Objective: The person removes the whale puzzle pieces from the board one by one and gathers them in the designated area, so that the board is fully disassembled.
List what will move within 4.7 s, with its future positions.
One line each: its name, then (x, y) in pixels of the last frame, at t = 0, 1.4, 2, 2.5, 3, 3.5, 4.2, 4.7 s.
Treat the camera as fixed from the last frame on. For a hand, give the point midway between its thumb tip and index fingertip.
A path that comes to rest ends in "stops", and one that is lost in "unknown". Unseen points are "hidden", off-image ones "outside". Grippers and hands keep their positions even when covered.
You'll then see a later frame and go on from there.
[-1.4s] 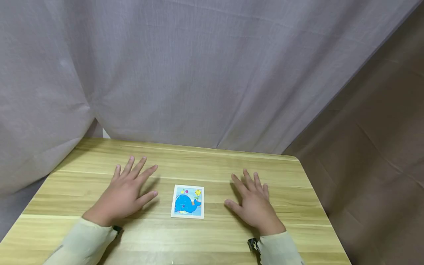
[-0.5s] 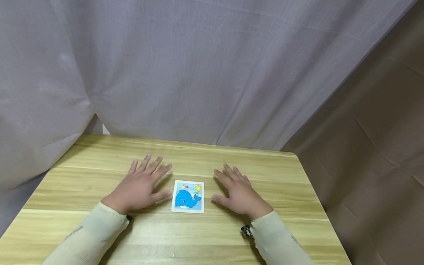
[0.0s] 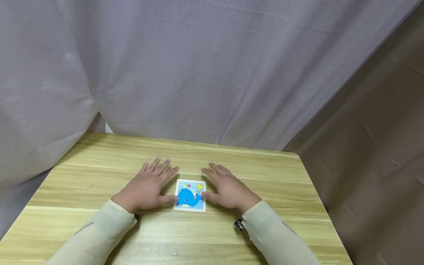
right hand: (209, 181) (191, 183) (191, 185) stops

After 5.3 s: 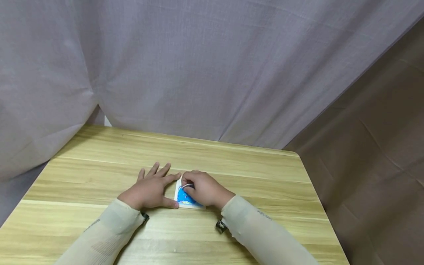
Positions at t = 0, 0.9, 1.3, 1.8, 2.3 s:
light blue corner puzzle piece: (187, 185) (208, 169) (217, 166) (221, 169) (220, 170)
right hand: (191, 187) (211, 164) (225, 165) (227, 166) (228, 168)

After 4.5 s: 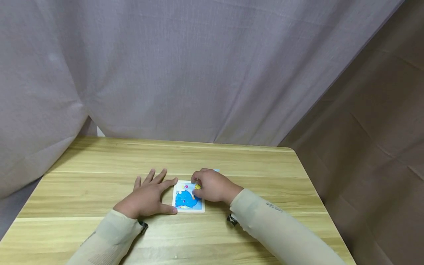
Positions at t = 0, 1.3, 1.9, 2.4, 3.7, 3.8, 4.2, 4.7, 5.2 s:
puzzle piece with pink ball: (188, 186) (188, 186) (188, 187) (188, 186) (189, 187) (189, 188) (189, 187) (196, 184) (206, 176)
right hand: (200, 187) (192, 186) (194, 189) (195, 189) (195, 185) (197, 185) (199, 185) (205, 180) (215, 174)

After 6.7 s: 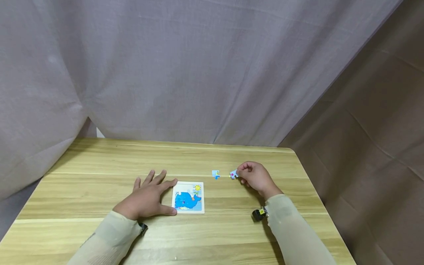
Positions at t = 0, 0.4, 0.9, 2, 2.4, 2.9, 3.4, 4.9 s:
right hand: (244, 172) (245, 172) (244, 171) (236, 169) (223, 173) (210, 181) (203, 185) (203, 188)

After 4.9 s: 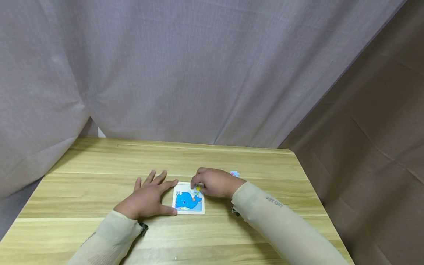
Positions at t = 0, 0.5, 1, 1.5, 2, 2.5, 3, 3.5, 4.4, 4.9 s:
puzzle piece with yellow sun: (197, 189) (198, 189) (198, 189) (199, 190) (199, 190) (201, 188) (210, 181) (224, 175) (240, 168) (247, 171)
right hand: (204, 188) (204, 188) (204, 189) (205, 189) (205, 188) (210, 184) (218, 179) (230, 172) (248, 165) (254, 167)

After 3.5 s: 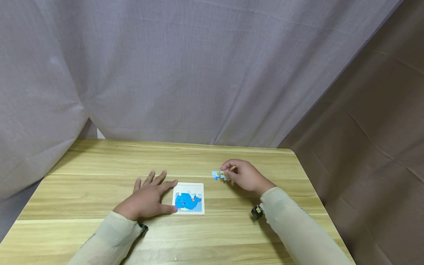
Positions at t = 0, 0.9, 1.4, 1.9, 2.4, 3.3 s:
puzzle piece with yellow sun: (223, 175) (240, 168) (246, 171) stops
right hand: (229, 172) (248, 165) (254, 167) stops

